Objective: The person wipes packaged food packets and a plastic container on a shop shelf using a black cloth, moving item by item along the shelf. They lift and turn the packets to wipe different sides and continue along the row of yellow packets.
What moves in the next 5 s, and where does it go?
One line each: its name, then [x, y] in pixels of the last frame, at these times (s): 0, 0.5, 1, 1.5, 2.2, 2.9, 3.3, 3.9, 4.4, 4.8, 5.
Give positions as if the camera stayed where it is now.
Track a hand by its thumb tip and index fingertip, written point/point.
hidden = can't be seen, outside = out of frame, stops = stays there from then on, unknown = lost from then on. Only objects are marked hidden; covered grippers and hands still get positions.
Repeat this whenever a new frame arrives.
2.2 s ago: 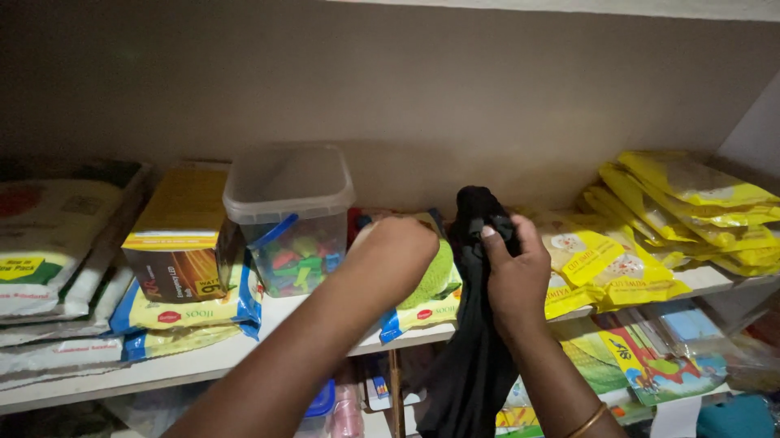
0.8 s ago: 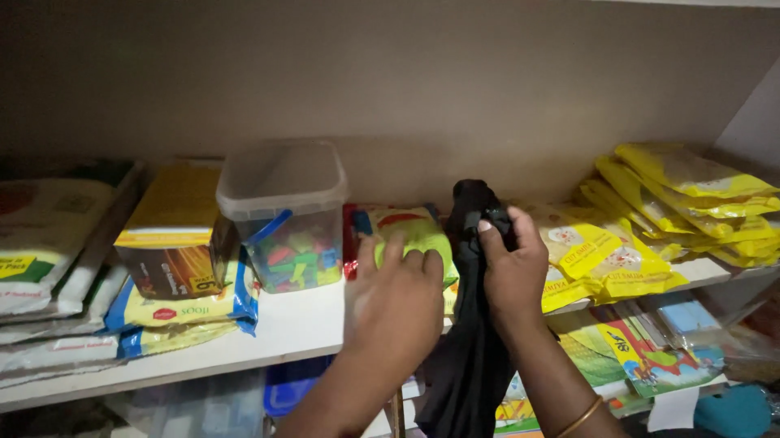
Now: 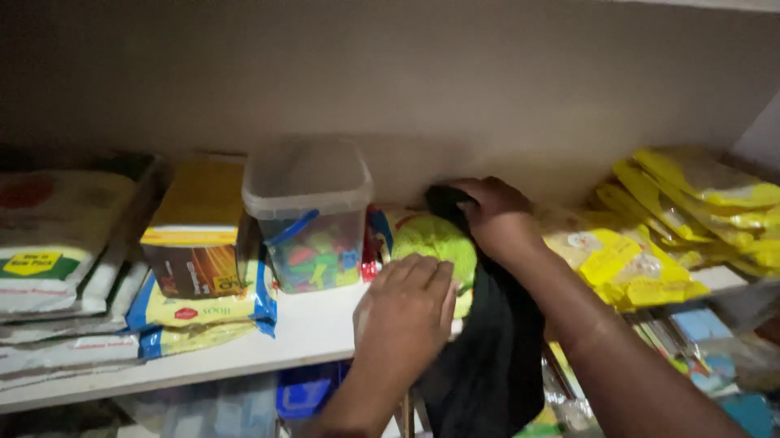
black cloth: [494, 316] [496, 313] [497, 316] [488, 324] [492, 322] [455, 337] [459, 344] [446, 343] [457, 344] [460, 349] [476, 333]
green mesh bundle: [433, 249] [432, 248] [434, 254] [439, 250] [438, 252] [414, 267] [415, 268] [417, 270] [419, 272] [411, 280] [423, 259]
left hand: [453, 291]/[446, 267] [453, 287]/[445, 269] [463, 292]/[439, 230] [443, 247]/[423, 241] [464, 278]/[431, 241] [422, 281]/[408, 263] [418, 303]/[403, 263] [417, 298]/[406, 269] [432, 284]/[412, 250] [421, 291]/[397, 241] [429, 286]/[386, 233]
right hand: [464, 204]/[447, 186] [455, 199]/[454, 180] [478, 206]/[478, 190] [494, 214]/[495, 198] [497, 213]/[500, 197] [430, 231]/[426, 202] [408, 232]/[423, 205] [400, 252]/[398, 218] [426, 254]/[432, 219] [435, 249]/[441, 213] [446, 221]/[454, 188]

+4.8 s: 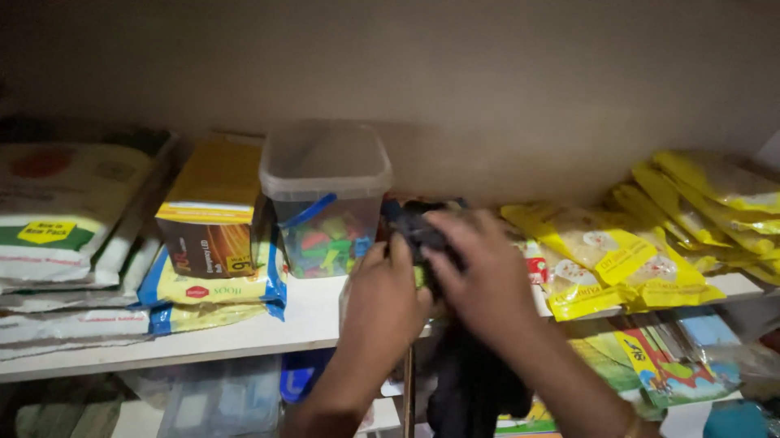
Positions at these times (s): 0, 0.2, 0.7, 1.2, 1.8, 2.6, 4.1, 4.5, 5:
black cloth: [463, 341] [478, 326] [492, 322] [495, 324] [467, 347] [496, 327] [489, 334] [494, 324] [494, 321]
green mesh bundle: [416, 274] [428, 253] [435, 247] [437, 243] [439, 249] [442, 257] [439, 253] [432, 253] [429, 255]
left hand: [426, 285]/[403, 236] [433, 281]/[392, 228] [429, 283]/[385, 229] [427, 283]/[410, 237] [425, 296]/[403, 261] [427, 289]/[410, 260] [430, 278]/[419, 249] [412, 257]/[409, 240] [428, 271]/[402, 244]
right hand: [441, 244]/[448, 209] [451, 218]/[459, 187] [470, 212]/[478, 180] [481, 220]/[490, 192] [449, 255]/[457, 216] [494, 228]/[508, 201] [480, 235]/[489, 212] [502, 215]/[512, 193] [486, 218]/[499, 193]

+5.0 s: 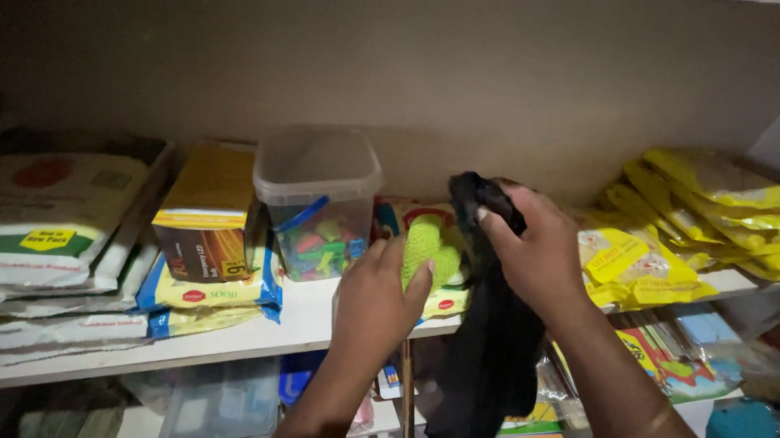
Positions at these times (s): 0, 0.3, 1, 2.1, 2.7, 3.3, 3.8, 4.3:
black cloth: [494, 316] [471, 330] [481, 329] [480, 321] [480, 324] [558, 305] [681, 320] [753, 278]
green mesh bundle: [429, 252] [424, 254] [425, 244] [390, 212] stops
left hand: [428, 266]/[401, 241] [419, 267]/[402, 227] [429, 279]/[422, 249] [453, 239]/[447, 228] [440, 234]/[432, 240] [562, 343]/[513, 292] [629, 249]/[633, 247] outside
right hand: [485, 213]/[498, 188] [464, 230]/[471, 201] [487, 236]/[500, 223] [471, 250]/[495, 225] [483, 251]/[498, 222] [575, 214]/[562, 214] [725, 208]/[704, 204] [724, 314]/[677, 245]

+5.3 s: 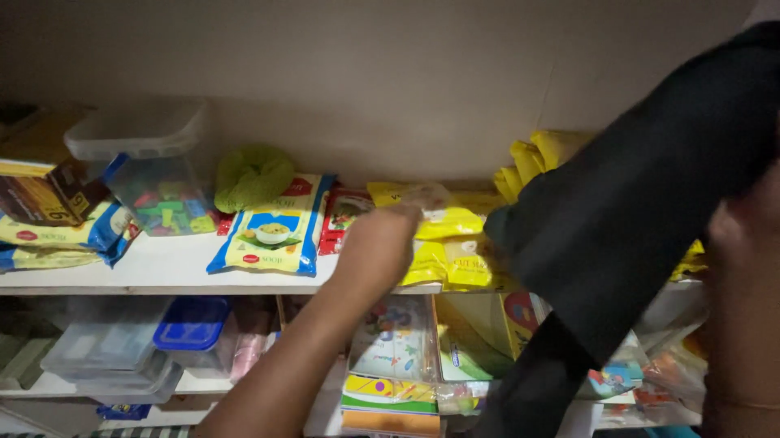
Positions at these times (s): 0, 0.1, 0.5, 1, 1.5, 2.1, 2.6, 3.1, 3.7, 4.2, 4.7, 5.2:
black cloth: [622, 231] [635, 236] [610, 223] [569, 215] [458, 283] [432, 278] [432, 285] [460, 293] [447, 262] [612, 238] [601, 243] [579, 263]
yellow vermicelli packet: [429, 209] [421, 208] [428, 230] [391, 216] [377, 218] [370, 225] [377, 215] [384, 205] [376, 210] [386, 217] stops
yellow vermicelli packet: [563, 146] [563, 146] [563, 146] [563, 146] [563, 146] [563, 146] [563, 146] [563, 146] [563, 146] [542, 160] [564, 163] [558, 169]
left hand: [400, 231]/[409, 222] [388, 210]/[398, 202] [427, 281]/[425, 223] [411, 272]/[413, 233] [401, 288]/[409, 261] [390, 292]/[391, 279] [375, 294]/[379, 281] [403, 275]/[416, 229] [397, 289]/[393, 275] [537, 181]/[527, 171] [562, 204]/[557, 180] [580, 209]/[540, 188]
right hand: [762, 128]/[729, 95] [767, 126]/[726, 102] [715, 128]/[688, 110] [641, 129]/[631, 105] [396, 207]/[421, 200] [387, 184]/[405, 180] [407, 230]/[412, 201] [436, 237]/[452, 210] [455, 240]/[457, 214] [569, 160]/[613, 147] [604, 147]/[618, 146] [590, 157]/[598, 150]

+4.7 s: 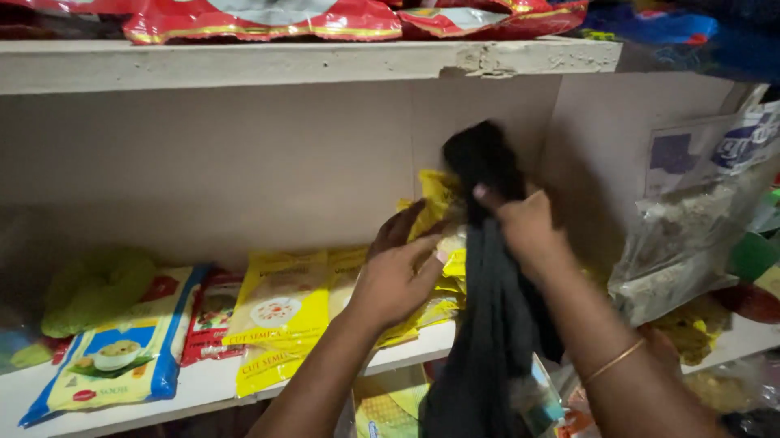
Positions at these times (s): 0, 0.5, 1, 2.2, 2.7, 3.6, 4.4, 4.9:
black cloth: [497, 286] [492, 303] [507, 294] [505, 307] [499, 313] [518, 288] [525, 292] [513, 293]
yellow vermicelli packet: [445, 213] [446, 218] [456, 211] [476, 201] [467, 198] [423, 245] stops
yellow vermicelli packet: hidden hidden hidden hidden hidden [365, 252] [303, 276] [288, 279]
left hand: [442, 259]/[439, 233] [462, 261]/[431, 239] [436, 231]/[417, 271] [475, 210]/[441, 185] [492, 215]/[452, 220] [358, 245]/[340, 231] [314, 279]/[270, 235] [357, 271]/[341, 253]
right hand: [477, 193]/[493, 189] [479, 199]/[487, 190] [511, 187]/[529, 185] [500, 212]/[515, 197] [499, 226]/[504, 218] [519, 201]/[545, 202] [518, 211]/[550, 212] [490, 202]/[504, 192]

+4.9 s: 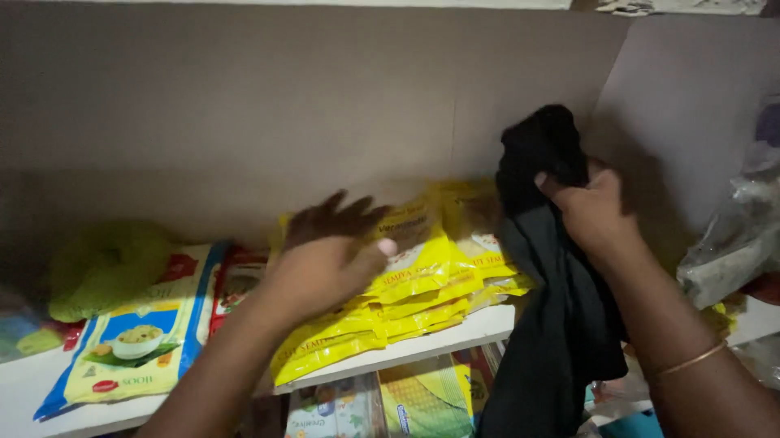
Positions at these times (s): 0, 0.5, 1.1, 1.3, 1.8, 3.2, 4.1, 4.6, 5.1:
black cloth: [558, 280] [536, 301] [520, 293] [527, 290] [524, 291] [580, 304] [615, 288] [669, 309] [660, 311]
left hand: [389, 252]/[367, 230] [418, 256]/[376, 281] [459, 284]/[435, 254] [454, 281]/[431, 255] [480, 301]/[469, 275] [482, 300]/[476, 263] [508, 286]/[489, 262] [616, 271]/[590, 256] [606, 282]/[609, 268]
right hand: [541, 176]/[551, 166] [486, 223]/[491, 184] [465, 238]/[482, 202] [497, 198]/[518, 168] [480, 207]/[488, 183] [530, 191]/[549, 186] [657, 240]/[674, 243] [738, 272]/[742, 257] [715, 257]/[732, 246]

